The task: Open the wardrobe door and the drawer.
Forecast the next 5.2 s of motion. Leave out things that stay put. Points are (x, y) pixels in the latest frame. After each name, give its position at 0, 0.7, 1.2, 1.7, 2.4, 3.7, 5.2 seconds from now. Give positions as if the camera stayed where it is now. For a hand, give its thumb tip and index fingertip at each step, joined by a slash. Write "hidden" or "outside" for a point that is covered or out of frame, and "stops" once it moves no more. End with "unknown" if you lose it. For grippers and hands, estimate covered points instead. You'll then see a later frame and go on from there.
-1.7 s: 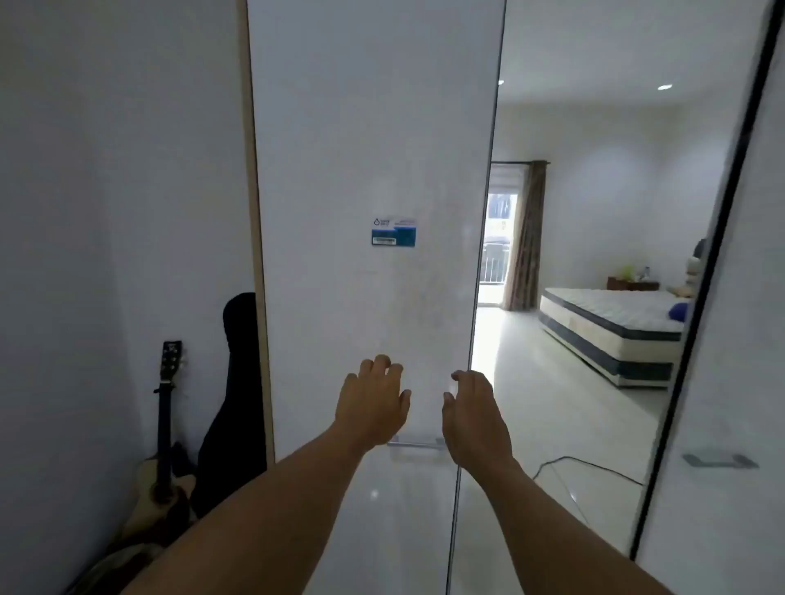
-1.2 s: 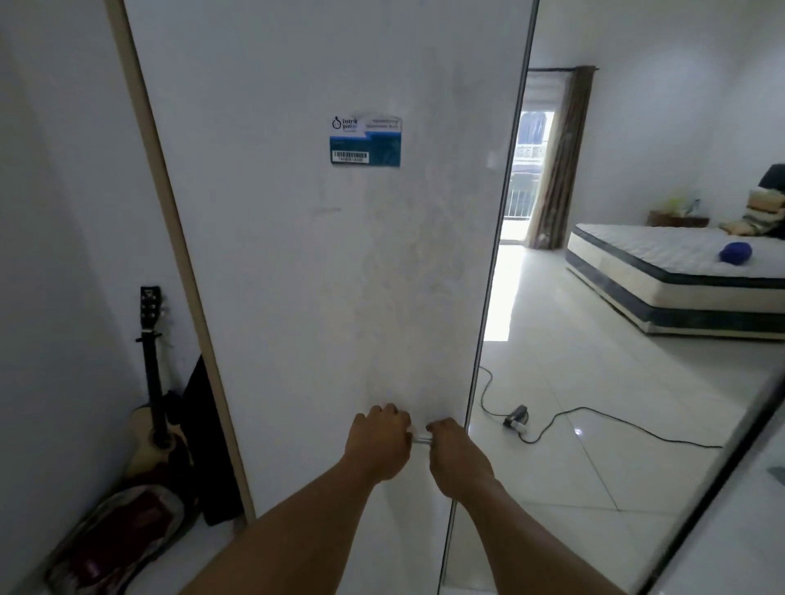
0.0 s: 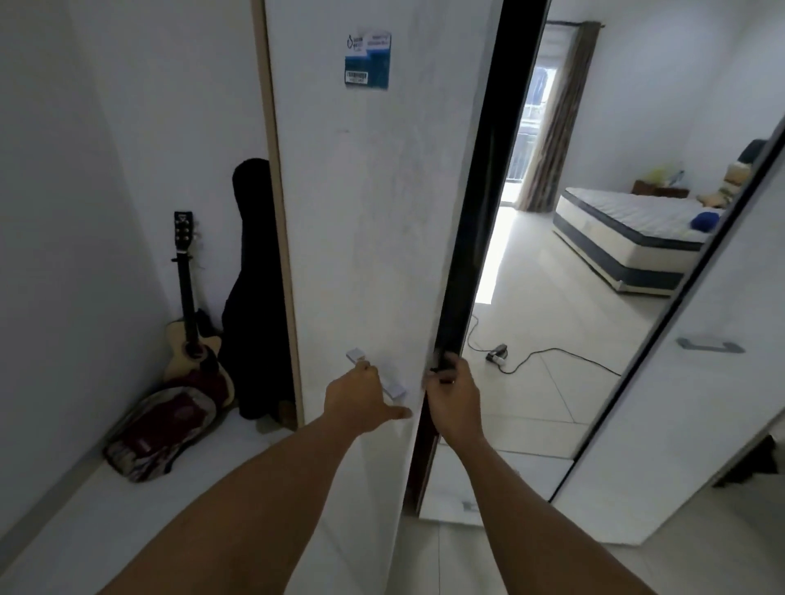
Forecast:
white wardrobe door with blue sticker: (368, 245) (250, 259) (217, 263) (224, 266) stops
mirrored wardrobe door: (583, 245) (583, 245) (583, 245) (583, 245) (594, 226) (645, 262) outside
left hand: (414, 411)/(375, 372) (193, 452)/(194, 451) (122, 415)/(131, 450) (282, 376)/(281, 408) (490, 251)/(489, 264) (584, 295)/(571, 312) outside
right hand: (429, 371)/(442, 353) (219, 412)/(204, 417) (155, 429)/(143, 397) (350, 370)/(357, 349) (516, 296)/(524, 275) (536, 362)/(581, 325) outside

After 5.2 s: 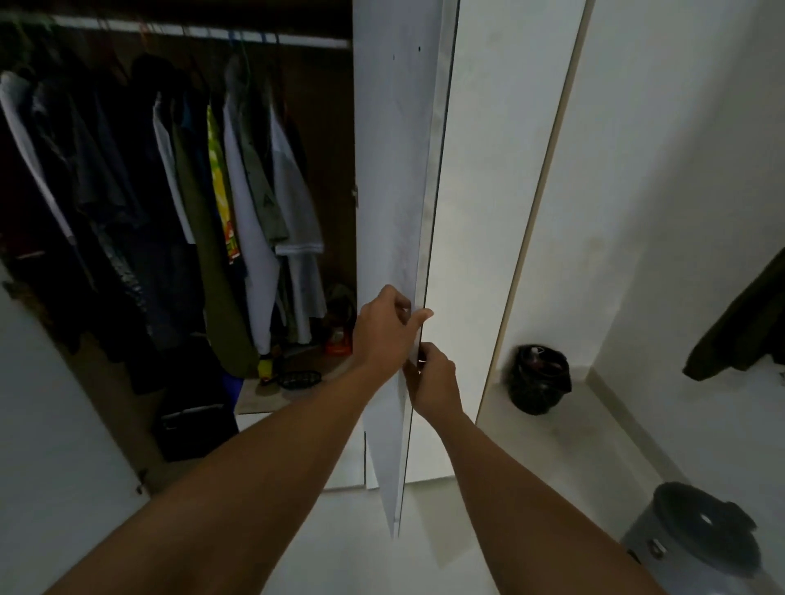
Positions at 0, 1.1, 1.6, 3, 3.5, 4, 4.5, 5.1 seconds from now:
mirrored wardrobe door: (399, 209) (504, 523) stops
plain white wardrobe door: (491, 209) (491, 209) (456, 182) (524, 214) (603, 239) (629, 239) (622, 234) (622, 234)
left hand: (429, 309)/(408, 306) (433, 310)/(422, 295) (411, 306)/(398, 279) (500, 346)/(482, 342) (616, 375)/(602, 366) (659, 380)/(632, 356) (586, 416)/(562, 388) (342, 488)/(332, 483)
right hand: (404, 360)/(406, 355) (470, 306)/(463, 294) (432, 295)/(421, 280) (515, 328)/(502, 315) (622, 338)/(604, 339) (675, 333)/(658, 352) (591, 420)/(593, 426) (366, 467)/(361, 468)

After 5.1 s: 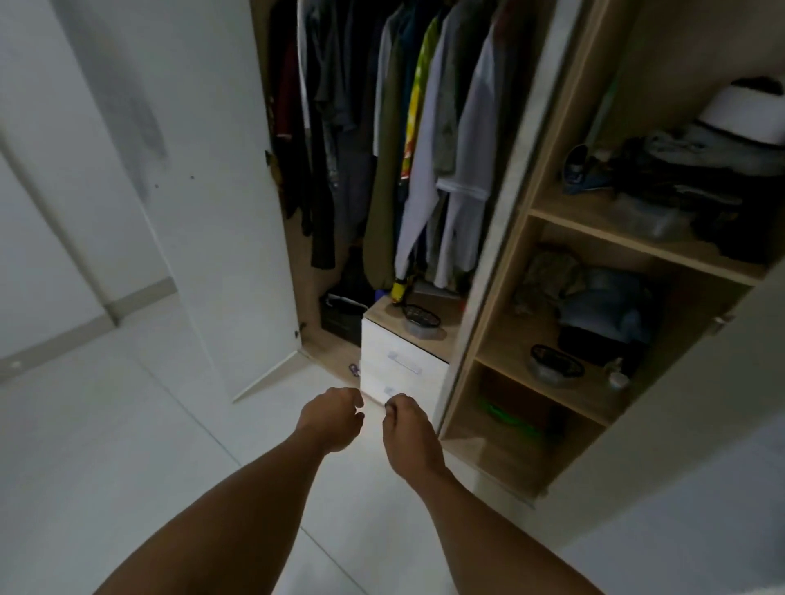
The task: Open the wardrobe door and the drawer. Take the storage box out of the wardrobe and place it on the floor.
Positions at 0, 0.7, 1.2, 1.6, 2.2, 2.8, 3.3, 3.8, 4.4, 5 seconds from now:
white drawer with metal handle: (390, 389) (390, 389) (390, 389) (390, 389) (396, 390) (371, 432) (365, 431) (423, 458) stops
black rectangular storage box: hidden hidden hidden hidden hidden (376, 389) (376, 389) (378, 416) (380, 410) (360, 421)
left hand: (363, 409)/(361, 401) (348, 331)/(350, 327) (369, 350)/(372, 348) (380, 391)/(386, 382) (382, 405)/(389, 400) (338, 459)/(348, 454) (341, 460)/(341, 458) (314, 479)/(314, 482) (356, 420)/(346, 421) (324, 406)/(321, 412)
right hand: (387, 407)/(386, 405) (390, 345)/(389, 348) (395, 371)/(395, 373) (396, 394)/(398, 393) (391, 418)/(399, 403) (348, 470)/(362, 453) (352, 459)/(353, 452) (399, 436)/(405, 441) (413, 425)/(414, 436) (401, 431)/(394, 437)

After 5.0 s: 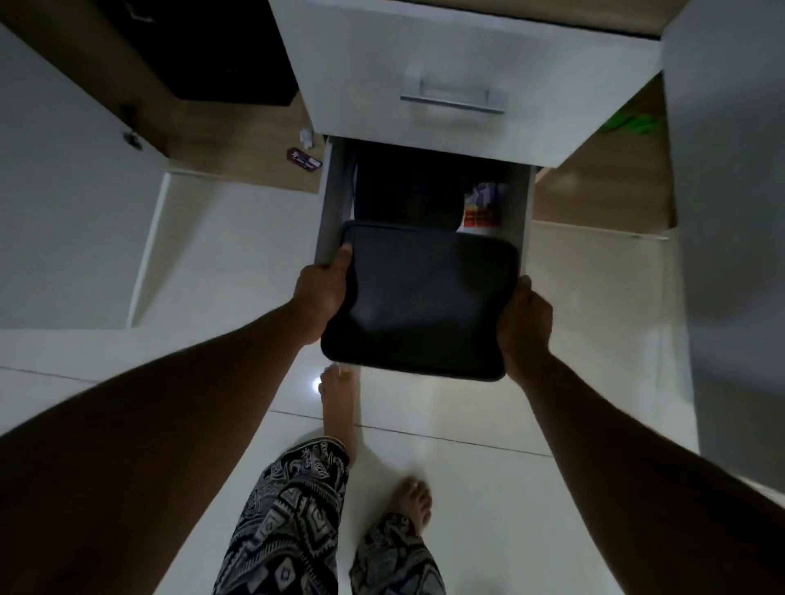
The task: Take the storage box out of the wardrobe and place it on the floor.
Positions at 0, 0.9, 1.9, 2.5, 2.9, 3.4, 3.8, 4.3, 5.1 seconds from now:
black rectangular storage box: (421, 302) (395, 414) (403, 395) (397, 408) stops
left hand: (307, 288)/(305, 295) (357, 495)/(335, 471) (351, 491)/(349, 476) (371, 516)/(341, 444) unknown
right hand: (527, 281)/(502, 292) (447, 410)/(453, 403) (451, 411)/(447, 406) (502, 421)/(516, 392) unknown

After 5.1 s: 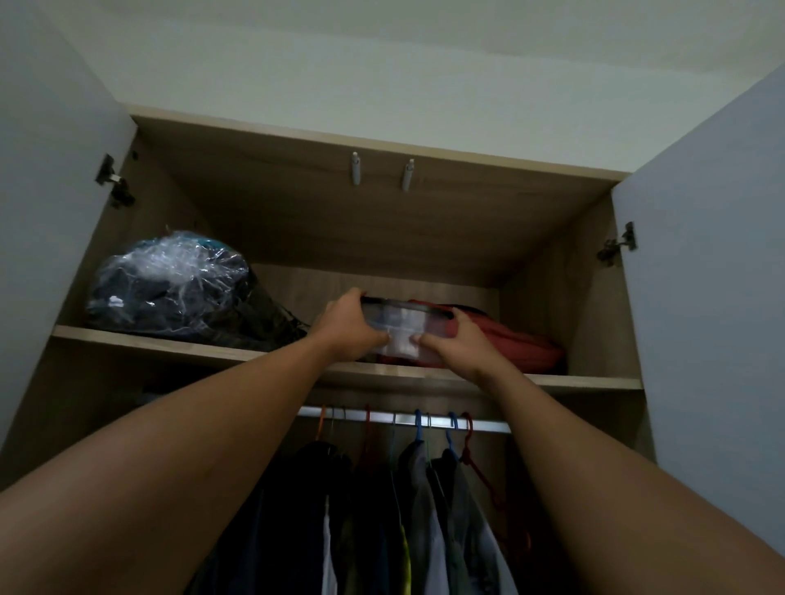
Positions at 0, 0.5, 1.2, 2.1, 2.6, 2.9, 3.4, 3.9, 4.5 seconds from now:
oval container with black honeycomb lid: (406, 329) (482, 316) outside hidden hidden hidden hidden hidden hidden
left hand: (389, 337)/(370, 296) (446, 330)/(392, 253) outside unknown
right hand: (414, 337)/(454, 305) (529, 290)/(501, 322) outside unknown

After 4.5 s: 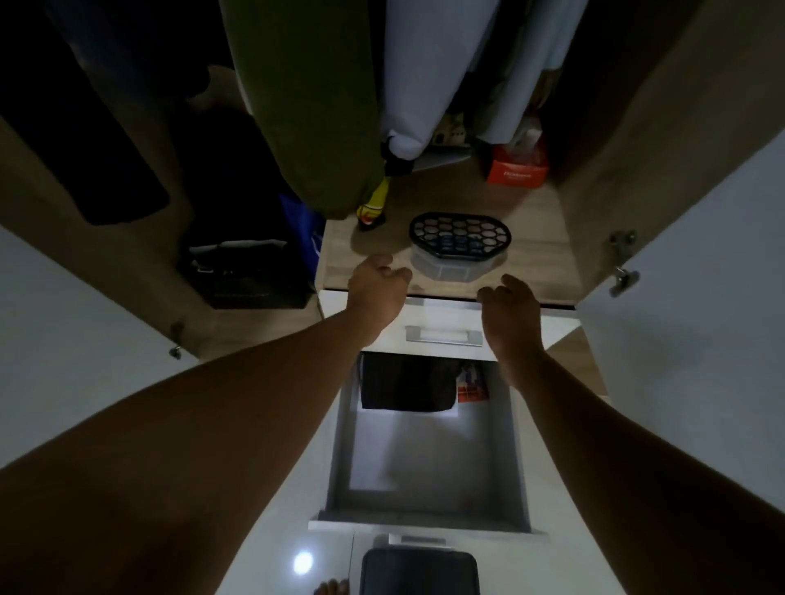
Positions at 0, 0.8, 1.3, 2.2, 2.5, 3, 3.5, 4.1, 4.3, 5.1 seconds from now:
oval container with black honeycomb lid: (459, 242) (483, 285) outside outside outside outside outside outside outside hidden
left hand: (410, 272)/(396, 266) (436, 274)/(434, 285) (450, 570)/(445, 559) outside outside outside outside unknown
right hand: (476, 292)/(493, 279) (519, 296)/(517, 292) outside outside outside outside outside unknown

